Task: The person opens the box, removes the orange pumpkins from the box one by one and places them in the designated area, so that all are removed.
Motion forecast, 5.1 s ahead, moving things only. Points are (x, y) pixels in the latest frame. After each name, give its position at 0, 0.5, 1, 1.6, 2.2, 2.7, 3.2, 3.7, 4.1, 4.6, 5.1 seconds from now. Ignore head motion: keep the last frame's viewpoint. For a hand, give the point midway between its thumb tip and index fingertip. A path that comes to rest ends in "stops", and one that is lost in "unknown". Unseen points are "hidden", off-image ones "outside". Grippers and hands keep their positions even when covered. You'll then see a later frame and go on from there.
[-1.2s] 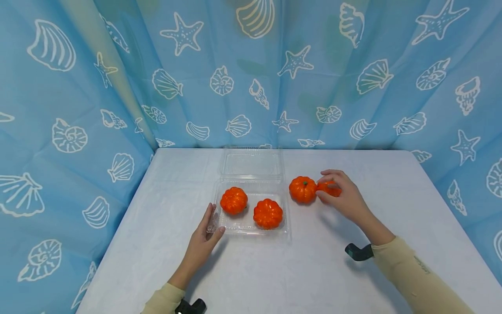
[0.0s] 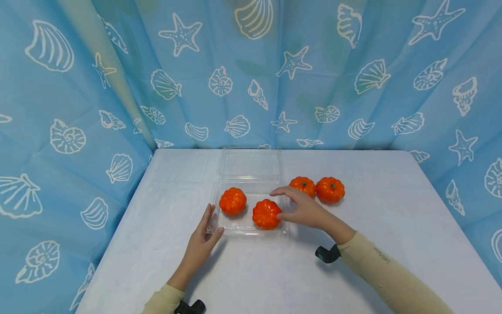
right hand: (277, 204) (273, 206) (269, 214) (268, 213) (268, 219) (263, 217) (260, 211) stops

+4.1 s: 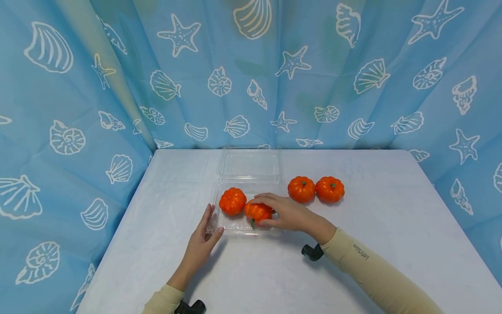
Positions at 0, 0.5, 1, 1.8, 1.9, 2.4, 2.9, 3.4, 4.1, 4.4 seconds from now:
small orange pumpkin: (259, 211) (259, 212) (261, 212) (263, 205) (264, 204) (275, 200) (297, 197) (303, 202) (303, 211) (302, 211)
right hand: (259, 212) (259, 212) (261, 211) (266, 203) (267, 201) (279, 196) (300, 193) (309, 199) (309, 208) (310, 209)

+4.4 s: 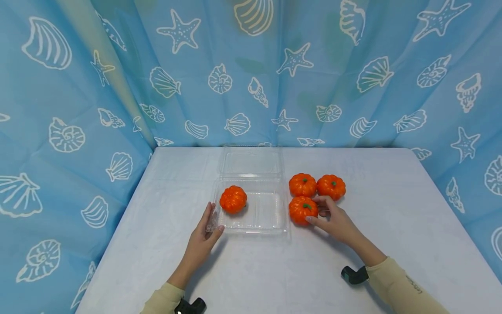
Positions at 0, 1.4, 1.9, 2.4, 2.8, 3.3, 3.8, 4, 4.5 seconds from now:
right hand: (311, 208) (309, 195) (291, 190) (272, 185) (258, 182) (244, 186) (234, 197) (233, 199) (237, 203)

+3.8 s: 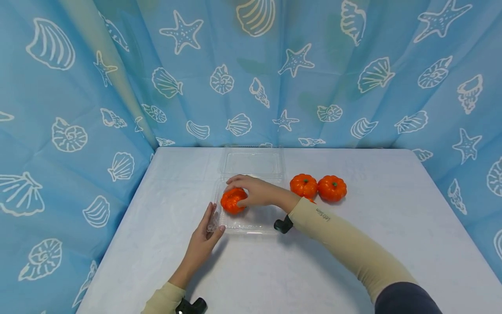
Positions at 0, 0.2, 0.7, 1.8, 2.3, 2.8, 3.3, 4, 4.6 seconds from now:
small orange pumpkin: (235, 201) (234, 201) (235, 201) (249, 209) (251, 208) (252, 207) (255, 206) (259, 204) (262, 198)
right hand: (236, 197) (234, 199) (239, 203) (250, 207) (252, 206) (252, 204) (254, 201) (260, 201) (265, 195)

